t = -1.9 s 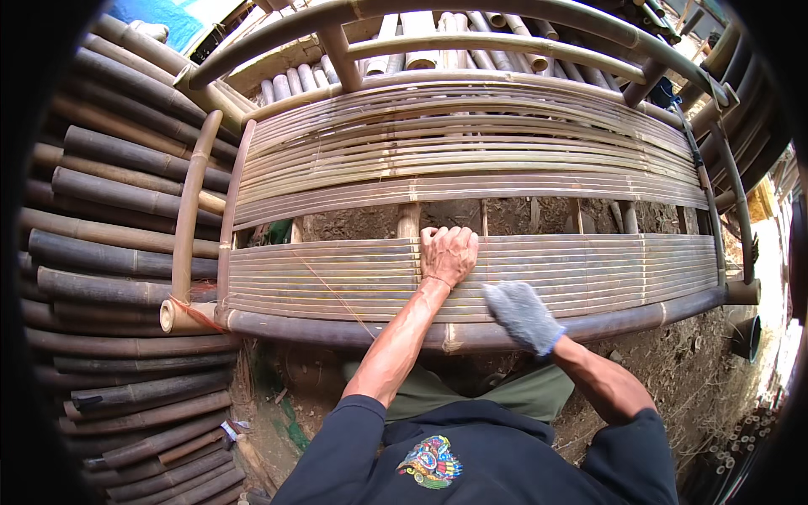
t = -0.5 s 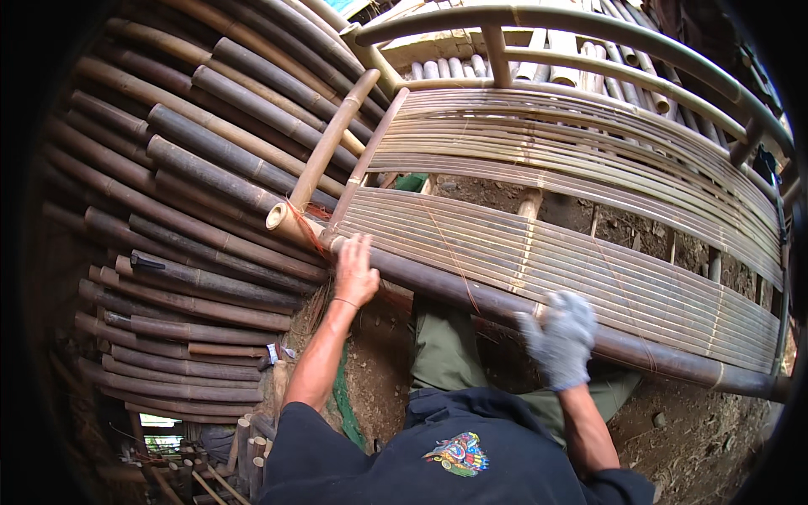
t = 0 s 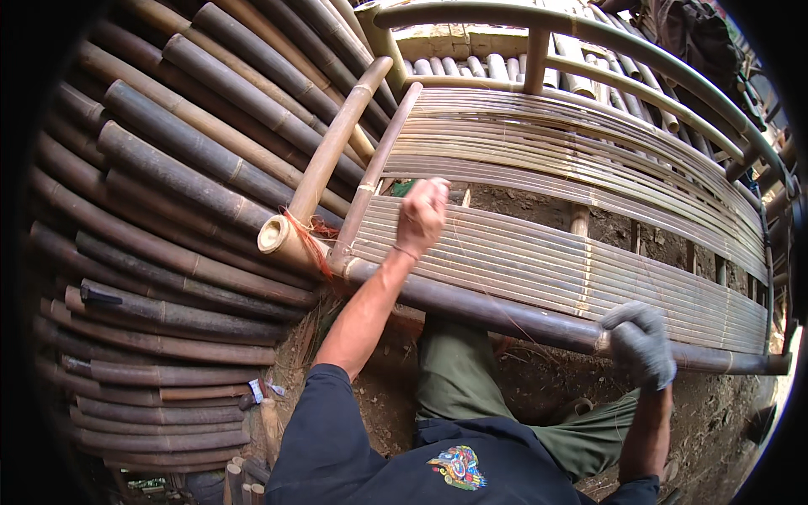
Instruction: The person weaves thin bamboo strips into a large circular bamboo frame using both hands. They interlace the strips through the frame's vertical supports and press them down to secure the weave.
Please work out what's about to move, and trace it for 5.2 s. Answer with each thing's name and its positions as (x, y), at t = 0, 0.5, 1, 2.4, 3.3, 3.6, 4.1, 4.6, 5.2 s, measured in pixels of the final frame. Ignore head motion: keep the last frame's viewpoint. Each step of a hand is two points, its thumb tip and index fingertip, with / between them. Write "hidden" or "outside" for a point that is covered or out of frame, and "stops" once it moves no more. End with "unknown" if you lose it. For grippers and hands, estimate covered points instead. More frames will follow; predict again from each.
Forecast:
thin orange string: (473, 271) (537, 293) (498, 276) (423, 257) (483, 206) (469, 215) (466, 204) (563, 302) (489, 224)
left hand: (443, 187)/(445, 181) (465, 258)/(479, 251) (480, 286)/(483, 280) (407, 247)/(396, 267) (457, 205)/(451, 220) (453, 214)/(453, 220) (459, 195)/(464, 202) (466, 207)/(462, 220) (467, 211)/(467, 221)

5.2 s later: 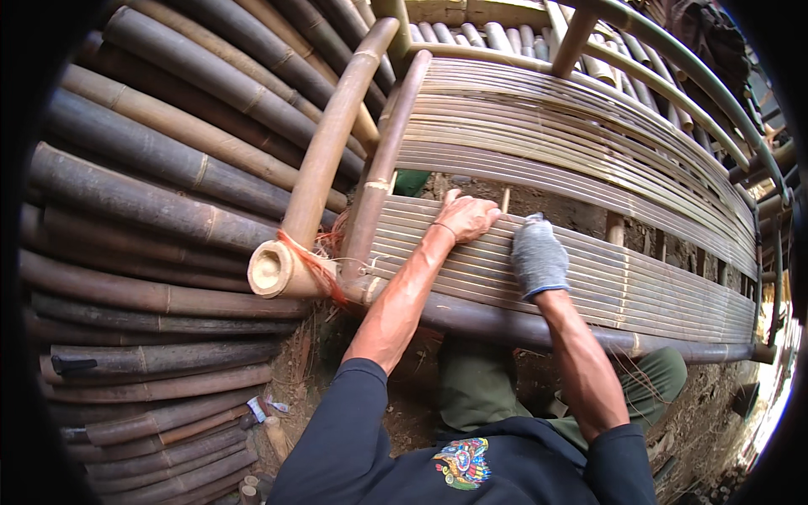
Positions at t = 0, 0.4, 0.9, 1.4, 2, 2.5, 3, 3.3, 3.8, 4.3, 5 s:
long thin bamboo slat: (660, 227) (660, 227) (660, 227) (677, 227) (671, 241) (663, 260) (663, 255) (669, 263) (662, 255) stops
thin orange string: (518, 223) (561, 170) (537, 261) (553, 216) (552, 234) (564, 234) (570, 196) (518, 193) (516, 203) (567, 280) (553, 206)
left hand: (497, 211)/(493, 219) (501, 210)/(498, 214) (496, 214)/(495, 213) (476, 188)/(474, 168) (473, 177)/(456, 185) (495, 220)/(485, 195) (491, 191)/(484, 190) (500, 203)/(499, 203) (518, 199)/(513, 203) (596, 372)/(592, 365) (492, 206)/(482, 212)
right hand: (524, 232)/(530, 232) (581, 123)/(555, 147) (540, 298)/(544, 293) (592, 197)/(591, 198) (593, 201)/(590, 207) (634, 215)/(631, 216) (725, 217)/(722, 223) (528, 217)/(530, 214) (525, 218)/(528, 208) (627, 232)/(606, 257) (586, 194)/(590, 220)

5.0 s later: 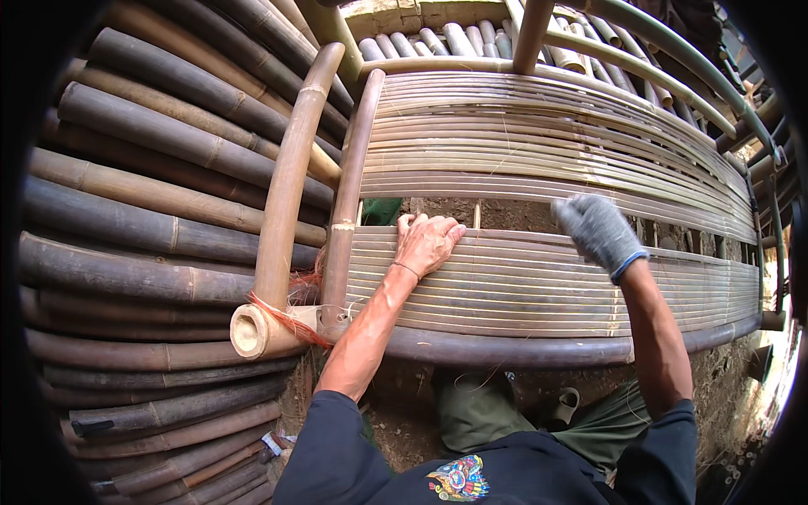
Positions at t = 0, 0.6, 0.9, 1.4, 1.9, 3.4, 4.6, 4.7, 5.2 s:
thin orange string: (524, 221) (516, 279) (551, 349) (571, 308) stops
thin orange string: hidden (674, 297) (674, 297) (674, 297) (688, 253) (685, 324) (699, 352) (709, 348) (714, 350)
left hand: (462, 228)/(454, 233) (459, 229)/(452, 230) (517, 237)/(524, 214) (669, 309)/(675, 303) (627, 215)/(627, 212) (633, 250)/(618, 261) (764, 309)/(744, 314) (767, 335)/(744, 326) (784, 265)/(765, 259)
right hand: (558, 204)/(567, 230) (531, 332)/(529, 322) (595, 390)/(588, 378) (680, 353)/(708, 340) (754, 291)/(749, 292) (745, 417)/(744, 422) (687, 425)/(687, 423) (709, 430)/(704, 432) (680, 429)/(684, 430)

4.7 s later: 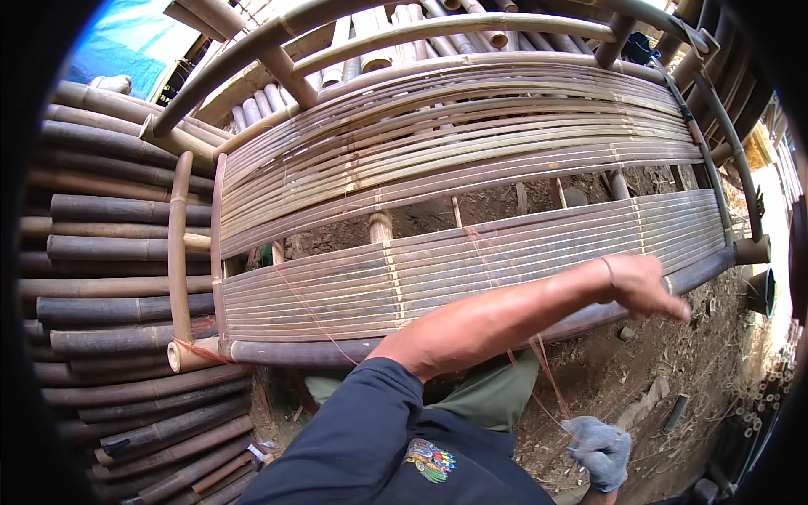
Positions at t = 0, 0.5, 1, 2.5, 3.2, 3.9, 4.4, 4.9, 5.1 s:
thin orange string: (537, 347) (543, 348) (583, 348) (494, 212) (492, 272) (495, 278) stops
left hand: (689, 312)/(652, 293) (679, 189)/(655, 186) (676, 269)/(660, 282) (437, 218)/(434, 215) (452, 234)/(450, 241) outside/(291, 498) outside/(281, 502) unknown
right hand: (577, 453)/(581, 451) (573, 433)/(582, 434) (678, 452)/(691, 452) (528, 191)/(520, 209) (513, 319)/(508, 305) (511, 298)/(514, 305) (497, 332)/(504, 319) (619, 293)/(642, 279) (618, 275)/(623, 282)

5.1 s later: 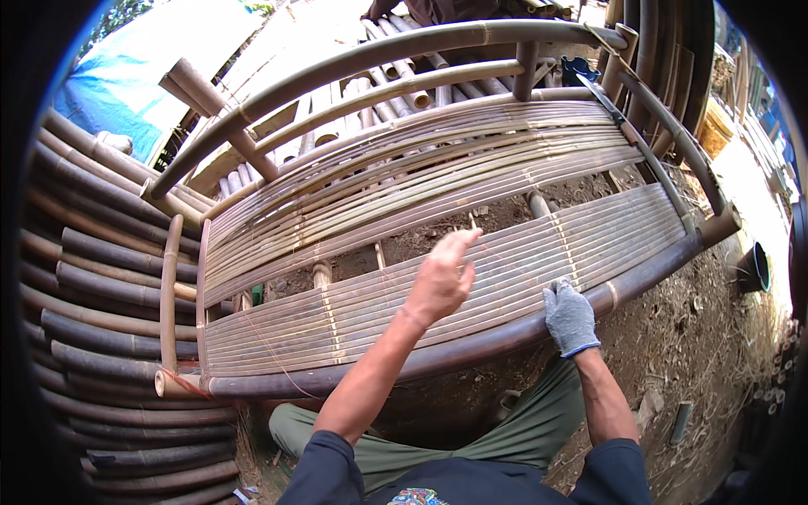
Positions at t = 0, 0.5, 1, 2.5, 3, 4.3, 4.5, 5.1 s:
thin orange string: (505, 284) (494, 206) (470, 231) (490, 245) (486, 191) (558, 325) stops
thin orange string: hidden hidden hidden hidden hidden (634, 238) (652, 237) (603, 186)
left hand: (470, 261)/(477, 231) (441, 247)/(445, 243) (464, 249)/(459, 253) (470, 247)/(466, 251) (480, 250)/(477, 261) (586, 218)/(582, 194) (628, 238)/(642, 214) (587, 210)/(586, 209)
right hand: (544, 291)/(554, 298) (563, 178)/(567, 188) (481, 241)/(477, 228) (499, 254)/(508, 258) (536, 155)/(520, 162) (674, 256)/(692, 235) (656, 258)/(664, 256) (616, 191)/(615, 192)

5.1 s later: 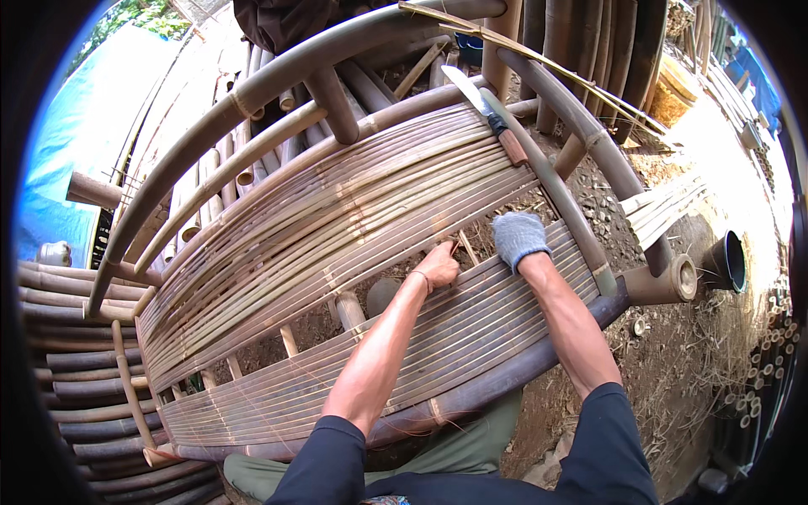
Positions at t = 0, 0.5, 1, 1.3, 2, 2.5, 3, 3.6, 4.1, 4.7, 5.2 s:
long thin bamboo slat: (230, 353) (230, 353) (230, 353) (230, 353) (230, 353) (230, 353) (230, 353) (230, 353) (226, 355) (231, 373) (229, 374)
thin orange string: (477, 231) (471, 260) (563, 327) (603, 326) (581, 369) (487, 274) (432, 262) (508, 297) (510, 334) (510, 334) (572, 298)
left hand: (456, 265)/(457, 262) (473, 263)/(473, 265) (471, 261)/(464, 266) (581, 340)/(579, 317) (520, 341)/(504, 335) (470, 268)/(465, 281) (466, 268)/(466, 268) (475, 276)/(468, 270) (303, 313)/(295, 303) (325, 335)/(324, 324) (532, 280)/(537, 256)
right hand: (501, 231)/(503, 231) (480, 272)/(476, 260) (650, 386)/(648, 388) (737, 366)/(702, 281) (652, 387)/(674, 369) (490, 281)/(505, 282) (507, 229)/(496, 247) (549, 333)/(545, 324) (481, 211)/(485, 205) (531, 223)/(530, 221) (681, 346)/(672, 342)

